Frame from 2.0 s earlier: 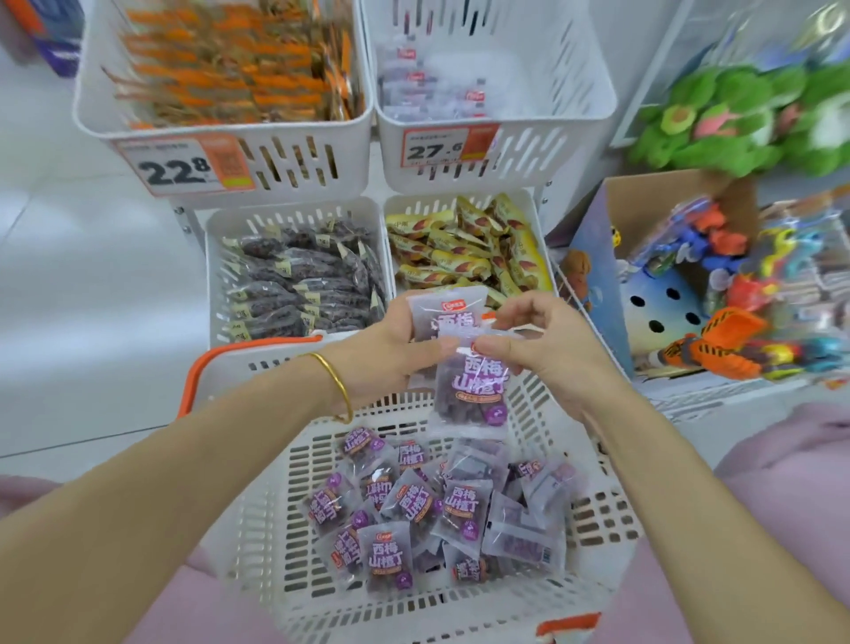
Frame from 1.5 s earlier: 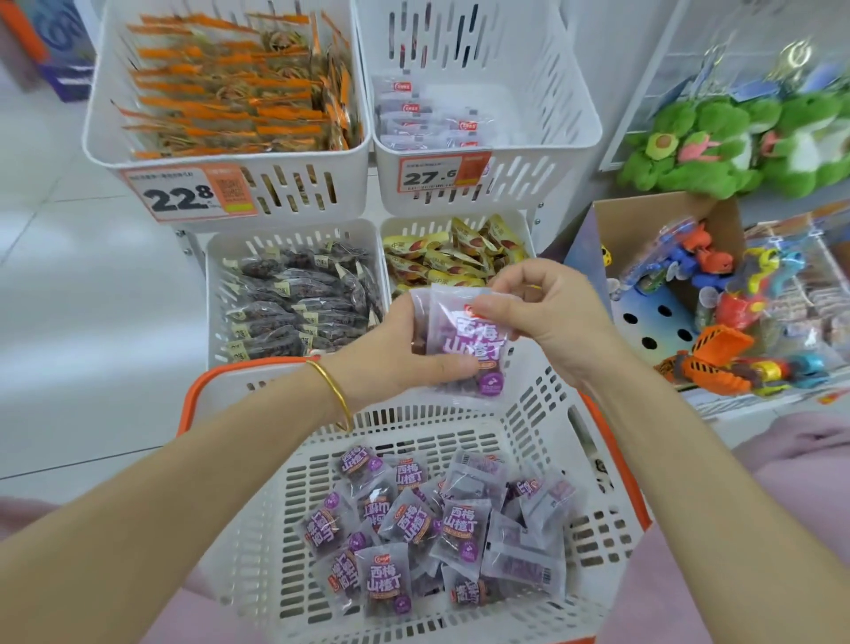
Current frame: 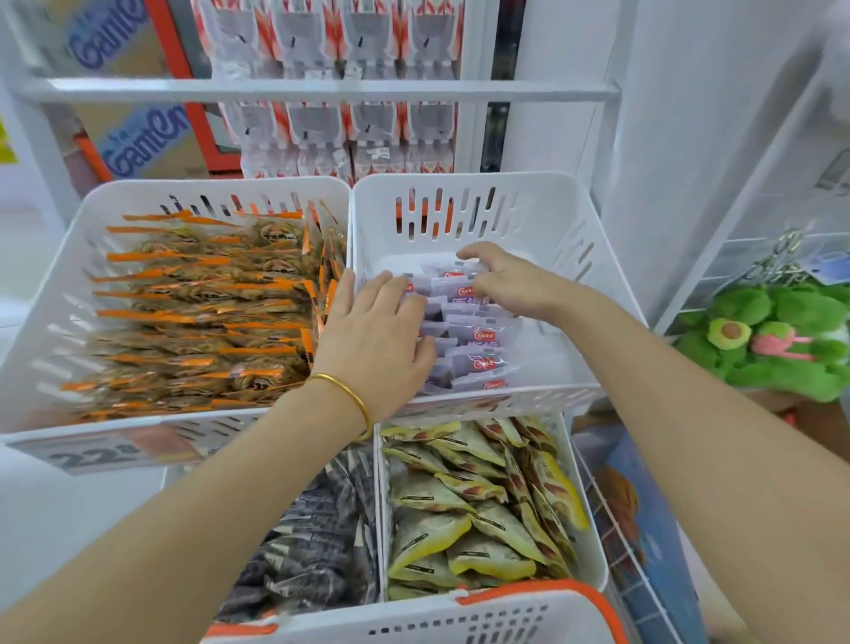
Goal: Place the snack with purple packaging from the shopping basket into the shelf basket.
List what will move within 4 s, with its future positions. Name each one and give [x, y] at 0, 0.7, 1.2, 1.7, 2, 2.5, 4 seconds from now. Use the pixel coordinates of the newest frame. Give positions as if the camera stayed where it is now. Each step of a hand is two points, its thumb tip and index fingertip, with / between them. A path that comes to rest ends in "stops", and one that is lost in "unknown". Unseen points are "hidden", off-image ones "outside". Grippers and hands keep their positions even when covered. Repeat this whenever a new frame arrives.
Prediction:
purple snack packet: [456, 279] [429, 390] stops
left hand: [432, 332]/[417, 305] outside outside outside outside outside outside
right hand: [473, 279]/[457, 253] outside outside outside outside outside outside

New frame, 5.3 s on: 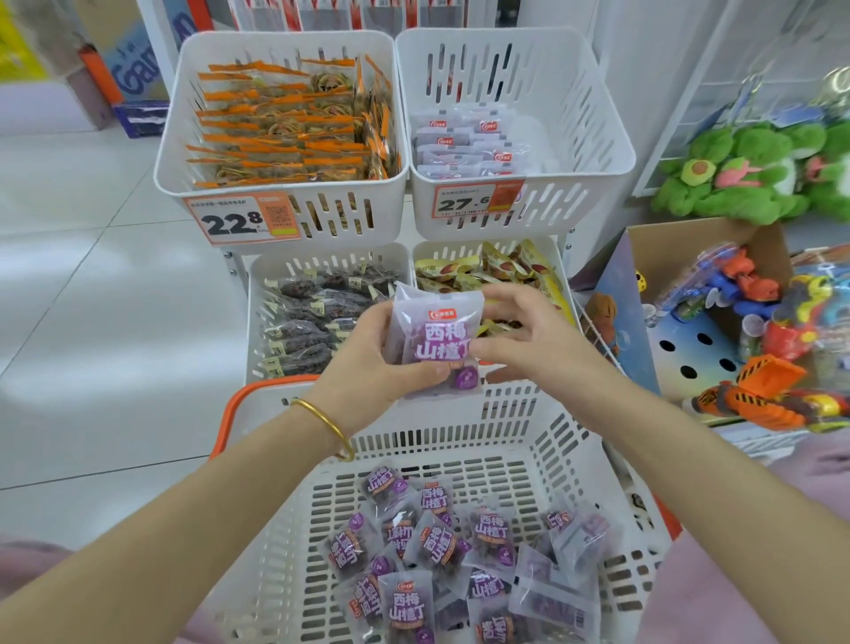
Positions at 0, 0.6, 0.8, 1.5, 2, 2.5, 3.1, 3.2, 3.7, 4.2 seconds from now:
purple snack packet: [401, 332] [510, 110] [510, 17] [430, 78] hidden hidden hidden hidden [419, 111] [419, 111]
purple snack packet: [442, 337] [554, 114] [520, 21] [433, 81] hidden hidden hidden hidden [421, 118] [421, 118]
purple snack packet: [490, 528] [490, 528] [490, 528] [490, 528] [490, 528] [478, 530] [457, 477] [452, 466] [420, 386] [411, 354]
purple snack packet: [437, 543] [437, 543] [437, 543] [437, 543] [437, 543] [437, 543] [440, 566] [444, 567] [445, 430] [458, 381]
left hand: [446, 373]/[426, 308] [528, 173]/[491, 91] [458, 146]/[438, 105] [447, 125]/[429, 110] [417, 463]/[408, 434] [382, 499]/[369, 490] [389, 488]/[389, 464] [390, 490]/[389, 466] [429, 385]/[417, 401] [450, 337]/[445, 343]
right hand: [459, 342]/[469, 293] [533, 154]/[540, 99] [502, 56]/outside [460, 73]/[449, 48] [501, 454]/[483, 440] [479, 541]/[487, 514] [436, 546]/[436, 536] [438, 545]/[441, 532] [465, 386]/[466, 381] [463, 333]/[468, 328]

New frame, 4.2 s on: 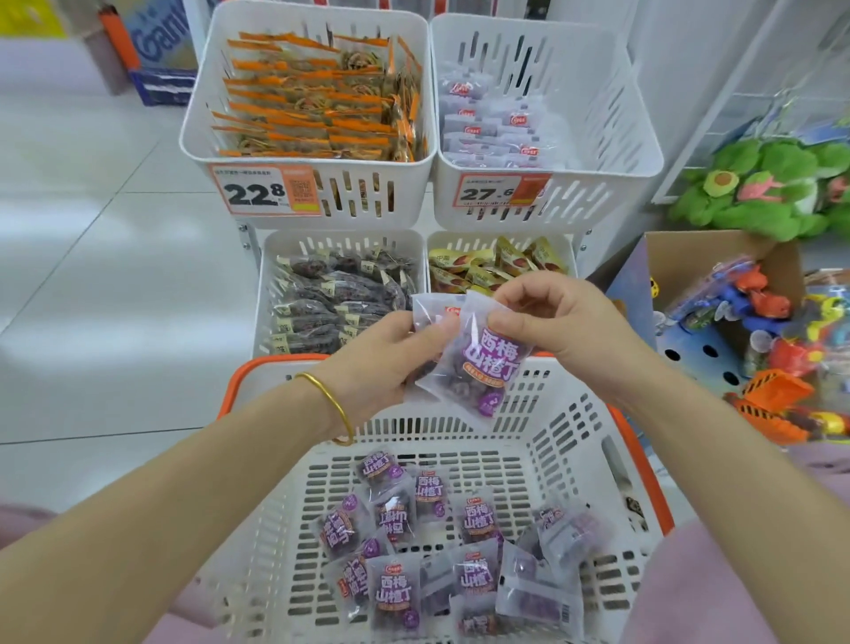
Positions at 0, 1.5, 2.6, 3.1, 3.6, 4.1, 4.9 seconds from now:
purple snack packet: [438, 332] [534, 55] [504, 60] hidden hidden hidden hidden
purple snack packet: [483, 363] [542, 64] [509, 78] hidden hidden hidden hidden
purple snack packet: [428, 490] [428, 490] [428, 490] [428, 490] [414, 484] [429, 482] [432, 360]
purple snack packet: [393, 513] [393, 513] [393, 513] [393, 513] [393, 513] [428, 493] [497, 422]
left hand: [471, 322]/[462, 329] [493, 96]/[482, 77] [491, 102]/[477, 87] [437, 316]/[426, 304] [343, 466]/[344, 434] [367, 449]/[362, 425] [426, 383]/[417, 349]
right hand: [484, 319]/[489, 314] [546, 81]/[536, 43] [521, 42]/[507, 63] [494, 259]/[468, 272] [393, 505]/[418, 451] [419, 488]/[447, 460] [496, 416]/[499, 394]

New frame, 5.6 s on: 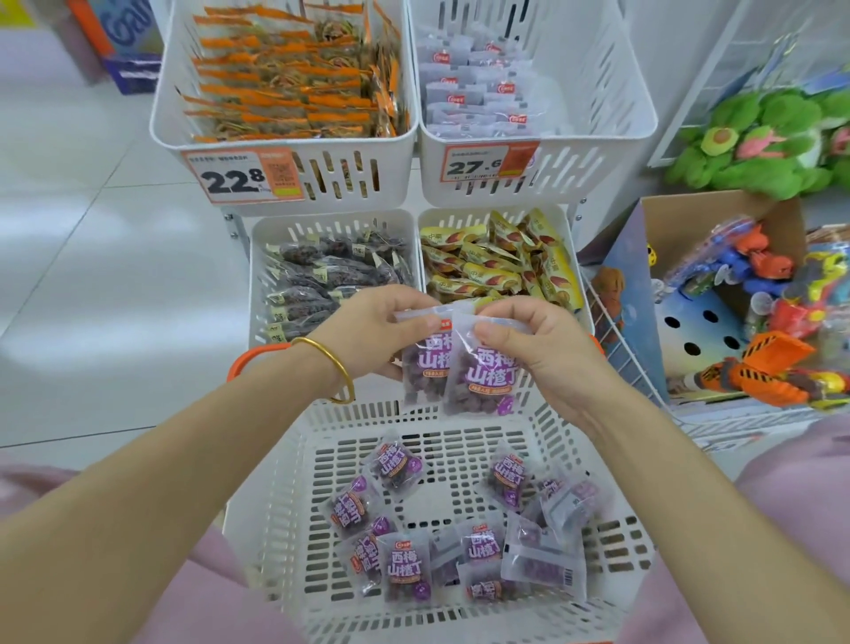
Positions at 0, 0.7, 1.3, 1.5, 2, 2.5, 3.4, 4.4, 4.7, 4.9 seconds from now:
purple snack packet: [430, 356] [453, 226] outside outside [464, 10] [467, 16] [445, 25] stops
purple snack packet: [483, 365] [491, 268] outside outside outside [508, 28] [494, 35] stops
purple snack packet: [349, 509] [349, 509] [349, 509] [349, 509] [349, 509] [349, 509] [349, 509] [349, 509] [356, 507] [370, 441]
purple snack packet: [393, 463] [393, 463] hidden hidden hidden hidden hidden [373, 460] [379, 479] [408, 458]
left hand: [440, 314]/[451, 309] [480, 292]/[435, 128] [447, 25]/outside [437, 22]/outside [447, 27]/outside [454, 23]/outside [473, 83]/[471, 54] [293, 488]/[304, 447] [310, 484]/[318, 447] [330, 456]/[324, 406]
right hand: [472, 327]/[477, 321] [471, 267]/[462, 196] outside [456, 7]/outside outside [524, 20]/[520, 2] [515, 63]/[512, 19] [349, 505]/[360, 470] [365, 504]/[373, 496] [393, 450]/[400, 449]

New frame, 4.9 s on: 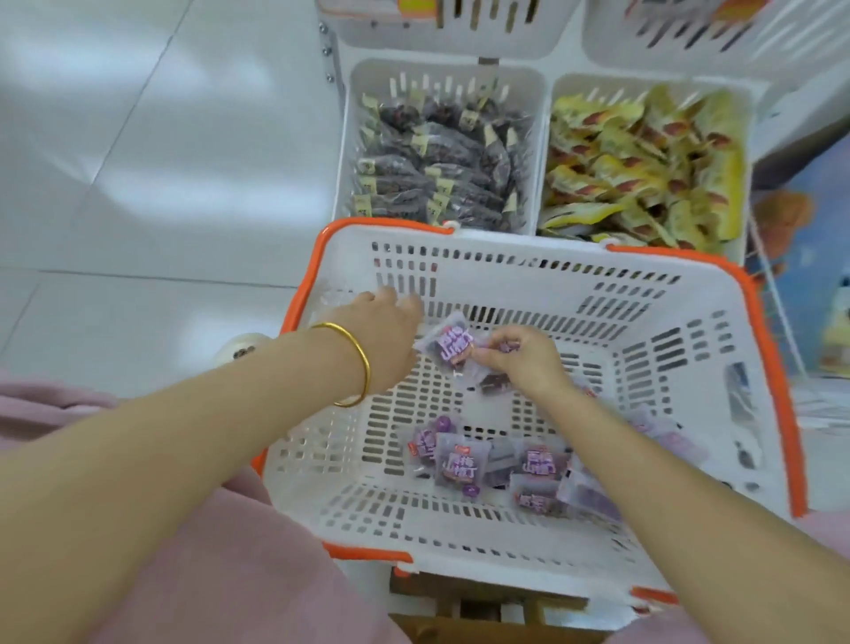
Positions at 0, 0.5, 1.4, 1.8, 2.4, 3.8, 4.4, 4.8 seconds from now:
purple snack packet: [452, 341] [574, 220] [624, 187] outside outside hidden hidden hidden
purple snack packet: [494, 368] [638, 278] [648, 215] outside outside hidden outside outside
purple snack packet: hidden [624, 497] [624, 497] hidden hidden [631, 396] [658, 195] [583, 228]
purple snack packet: hidden hidden hidden hidden hidden [612, 409] [684, 307] [685, 259]
left hand: [419, 348]/[415, 295] [579, 242]/[569, 194] [630, 258]/[644, 173] outside outside [589, 395]/[650, 319] [692, 166]/[593, 180] [611, 202]/[559, 202]
right hand: [473, 356]/[482, 356] [664, 241]/[660, 217] [675, 195]/[716, 115] outside outside [595, 412]/[621, 395] [715, 260]/[692, 252] [717, 216]/[686, 213]

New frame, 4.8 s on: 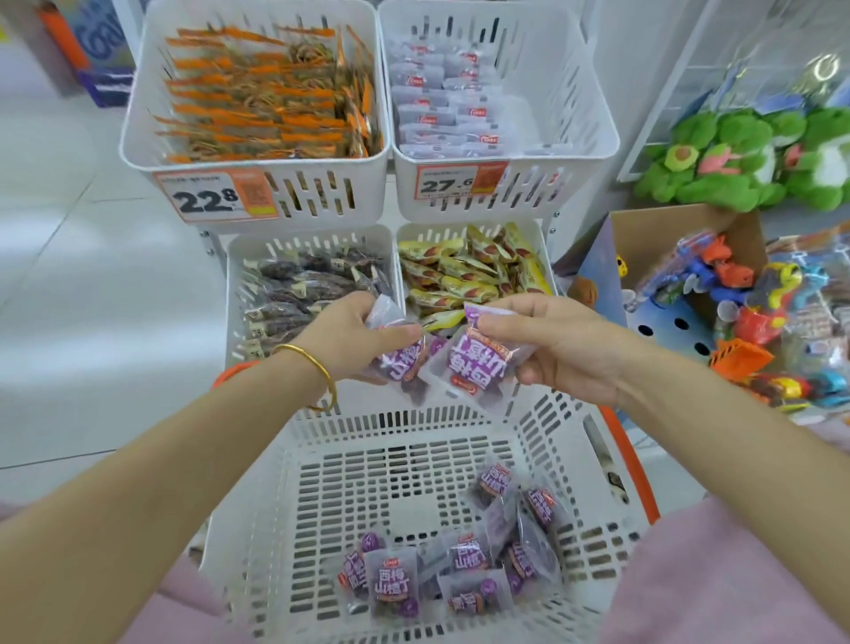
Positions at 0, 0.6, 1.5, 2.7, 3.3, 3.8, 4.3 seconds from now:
purple snack packet: [402, 351] [419, 299] [521, 209] [540, 139] stops
purple snack packet: [478, 359] [483, 313] [543, 225] [545, 145] stops
purple snack packet: [493, 481] [493, 481] [493, 481] hidden [490, 483] [491, 503] [440, 385]
purple snack packet: [499, 520] [499, 520] [499, 520] [499, 520] [499, 520] [491, 510] [445, 418]
left hand: [423, 326]/[388, 332] [465, 320]/[444, 296] [530, 266]/[531, 138] [496, 165]/[492, 151] [395, 482]/[401, 450] [400, 466]/[403, 442] [435, 363]/[457, 399]
right hand: [472, 333]/[464, 330] [501, 305]/[503, 310] [527, 243]/[518, 194] [583, 136]/[560, 111] [511, 503]/[482, 482] [496, 517]/[485, 485] [418, 415]/[446, 366]

